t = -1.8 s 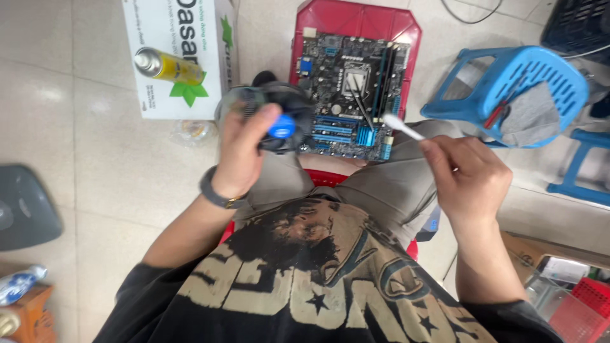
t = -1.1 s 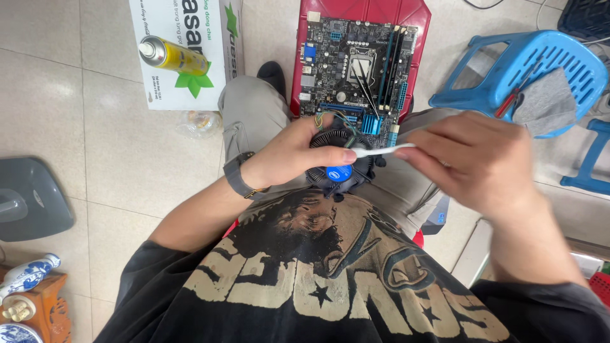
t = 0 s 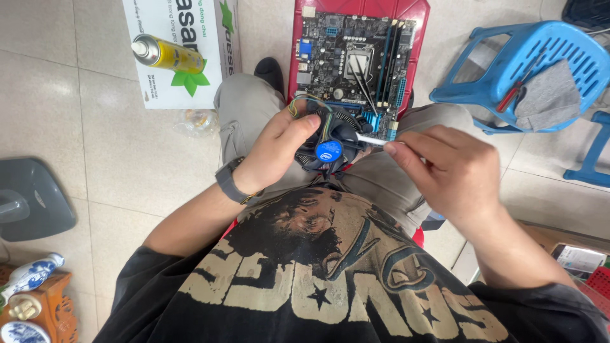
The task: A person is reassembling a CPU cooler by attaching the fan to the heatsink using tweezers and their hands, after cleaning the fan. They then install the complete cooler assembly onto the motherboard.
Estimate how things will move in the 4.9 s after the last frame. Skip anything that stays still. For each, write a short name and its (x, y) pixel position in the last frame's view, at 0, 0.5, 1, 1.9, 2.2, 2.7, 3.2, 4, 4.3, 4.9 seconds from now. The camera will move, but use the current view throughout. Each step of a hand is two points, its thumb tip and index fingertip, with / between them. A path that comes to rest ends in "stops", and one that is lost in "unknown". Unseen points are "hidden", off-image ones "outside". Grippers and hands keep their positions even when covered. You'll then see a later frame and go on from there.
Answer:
black CPU cooler with blue sticker: (328, 142) (283, 110) (314, 113) (270, 93) (299, 89) (314, 103) (282, 94) (311, 97) (315, 103) (316, 102)
white toothbrush: (385, 143) (427, 121) (372, 140) (406, 118) (361, 126) (367, 118) (424, 101) (375, 127) (375, 123) (373, 119)
left hand: (317, 121)/(323, 128) (254, 96)/(272, 87) (287, 108)/(300, 91) (236, 86)/(267, 75) (276, 98)/(282, 86) (302, 117)/(306, 82) (273, 113)/(275, 78) (308, 120)/(298, 76) (298, 117)/(301, 76) (293, 102)/(298, 83)
right hand: (394, 148)/(401, 149) (442, 130)/(445, 130) (383, 148)/(388, 148) (416, 128)/(418, 129) (372, 132)/(375, 134) (377, 125)/(383, 122) (434, 113)/(442, 112) (384, 132)/(386, 135) (386, 130)/(388, 130) (382, 125)/(391, 125)

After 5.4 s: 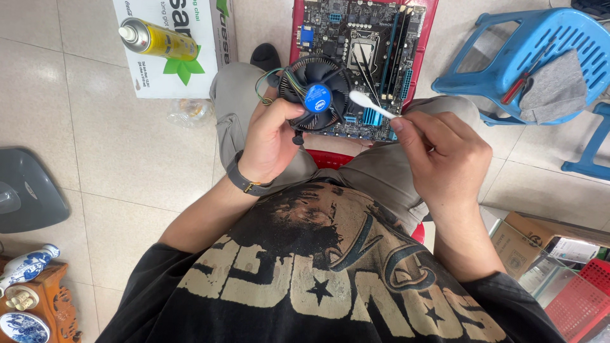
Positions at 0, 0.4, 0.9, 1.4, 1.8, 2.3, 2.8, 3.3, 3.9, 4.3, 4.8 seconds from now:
black CPU cooler with blue sticker: (315, 93) (323, 102) (302, 97) (317, 95) (321, 96) (321, 98) (324, 111) (309, 99) (324, 100) (325, 102) (320, 106)
white toothbrush: (388, 114) (379, 115) (424, 85) (382, 116) (381, 110) (394, 115) (380, 119) (410, 113) (395, 119) (382, 121) (376, 110)
left hand: (301, 114)/(302, 81) (318, 123)/(317, 82) (298, 115)/(307, 81) (315, 116)/(312, 80) (308, 112)/(313, 76) (306, 123)/(313, 90) (308, 134)/(325, 92) (289, 117)/(302, 80) (301, 127)/(309, 87) (305, 132)/(317, 91) (305, 135)/(322, 104)
right hand: (397, 121)/(404, 121) (389, 120)/(396, 121) (441, 92)/(448, 104) (393, 122)/(400, 122) (390, 116)/(400, 116) (408, 122)/(413, 125) (390, 125)/(405, 129) (420, 121)/(429, 120) (408, 128)/(408, 130) (391, 127)/(403, 127) (388, 117)/(390, 121)

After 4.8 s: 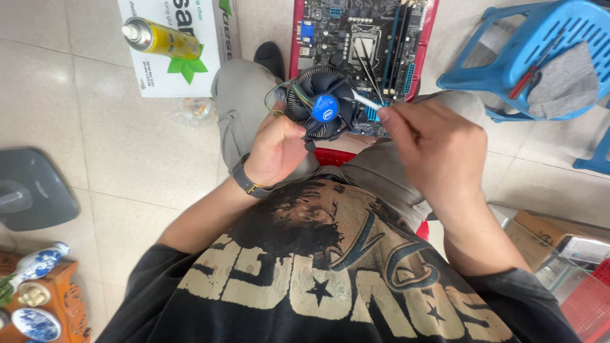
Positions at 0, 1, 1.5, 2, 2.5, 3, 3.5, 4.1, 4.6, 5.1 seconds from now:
black CPU cooler with blue sticker: (321, 103) (324, 94) (326, 99) (327, 109) (317, 108) (326, 111) (327, 118) (328, 114) (329, 124) (336, 116)
white toothbrush: (377, 107) (390, 117) (394, 113) (388, 115) (438, 85) (391, 124) (377, 124) (375, 111) (374, 119) (377, 103)
left hand: (306, 133)/(323, 101) (316, 119)/(309, 75) (313, 124)/(316, 86) (320, 129)/(328, 90) (307, 130)/(316, 93) (310, 131)/(315, 94) (309, 132)/(317, 94) (311, 130)/(314, 100) (313, 140)/(315, 96) (324, 135)/(324, 92)
right hand: (390, 114)/(393, 118) (407, 124)/(412, 131) (411, 120)/(414, 123) (401, 120)/(408, 121) (450, 99)/(455, 94) (405, 134)/(408, 139) (386, 132)/(388, 134) (384, 118)/(393, 118) (385, 127)/(379, 146) (391, 112)/(397, 108)

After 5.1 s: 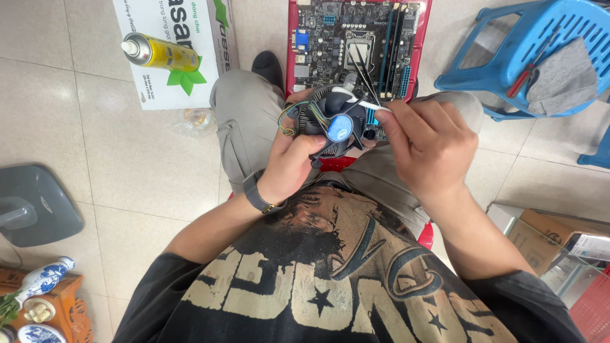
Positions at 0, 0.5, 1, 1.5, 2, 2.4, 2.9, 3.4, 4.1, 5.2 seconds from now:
black CPU cooler with blue sticker: (332, 120) (328, 133) (334, 127) (330, 135) (341, 124) (335, 128) (336, 130) (337, 130) (333, 131) (328, 128)
white toothbrush: (372, 106) (372, 126) (379, 112) (378, 134) (388, 109) (378, 128) (385, 123) (384, 128) (387, 136) (376, 131)
left hand: (320, 140)/(319, 97) (318, 156)/(311, 97) (327, 153)/(322, 99) (323, 159)/(332, 105) (335, 148)/(331, 94) (330, 151)/(337, 100) (329, 153)/(329, 101) (323, 144)/(339, 99) (313, 148)/(331, 99) (313, 147)/(317, 98)
right hand: (386, 114)/(391, 109) (384, 133)/(388, 160) (391, 119)/(399, 115) (394, 145)/(385, 167) (402, 117)/(412, 109) (391, 139)/(408, 166) (402, 130)/(412, 131) (401, 138)/(409, 138) (401, 150)/(401, 151) (385, 142)/(390, 137)

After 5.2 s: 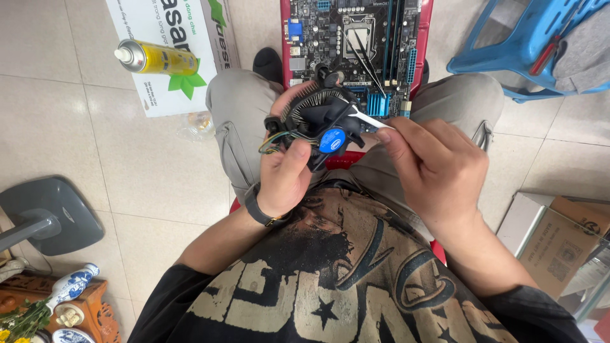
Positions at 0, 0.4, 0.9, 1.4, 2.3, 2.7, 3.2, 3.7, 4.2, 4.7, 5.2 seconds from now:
black CPU cooler with blue sticker: (322, 125) (328, 123) (313, 126) (313, 134) (309, 147) (305, 165) (336, 156) (321, 167) (317, 167) (306, 150) (312, 159)
white toothbrush: (377, 124) (378, 124) (377, 138) (369, 133) (365, 145) (355, 169) (374, 153) (382, 161) (372, 164) (380, 168) (371, 161)
left hand: (305, 147)/(310, 92) (292, 127)/(312, 107) (259, 118)/(294, 96) (283, 146)/(316, 115) (280, 166)/(292, 117) (275, 182)/(299, 144) (321, 175)/(325, 133) (306, 172)/(313, 145) (310, 179)/(323, 140) (276, 148)/(315, 123) (291, 166)/(313, 130)
right hand: (389, 136)/(394, 129) (392, 133)/(400, 133) (388, 151)/(390, 148) (380, 145)/(385, 141) (373, 156)/(379, 152) (367, 181)/(358, 197) (387, 165)/(386, 165) (393, 169)/(406, 168) (383, 175)/(388, 171) (390, 178)/(389, 180) (378, 168)/(385, 163)

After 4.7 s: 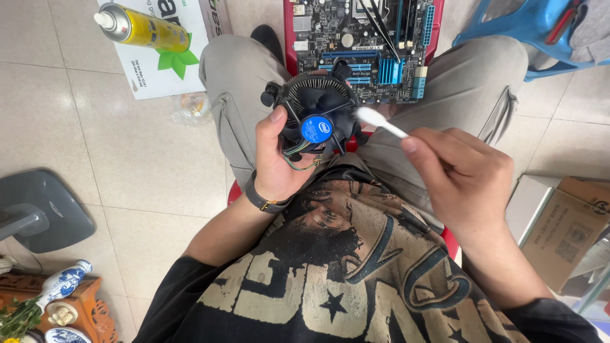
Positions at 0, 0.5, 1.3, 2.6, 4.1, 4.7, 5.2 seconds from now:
black CPU cooler with blue sticker: (316, 115) (324, 123) (325, 124) (316, 125) (311, 105) (313, 104) (316, 103)
white toothbrush: (399, 133) (390, 126) (383, 122) (369, 120) (366, 135) (365, 134) (371, 130)
left hand: (282, 112)/(326, 85) (302, 129)/(323, 93) (285, 121)/(319, 95) (280, 105)/(323, 97) (258, 93)/(310, 80) (264, 86)/(315, 85) (273, 85)/(316, 82)
right hand: (411, 144)/(409, 147) (398, 132)/(405, 127) (397, 133)/(400, 131) (377, 128)/(386, 123) (376, 147)/(373, 142) (374, 147)/(377, 140) (376, 142)/(380, 136)

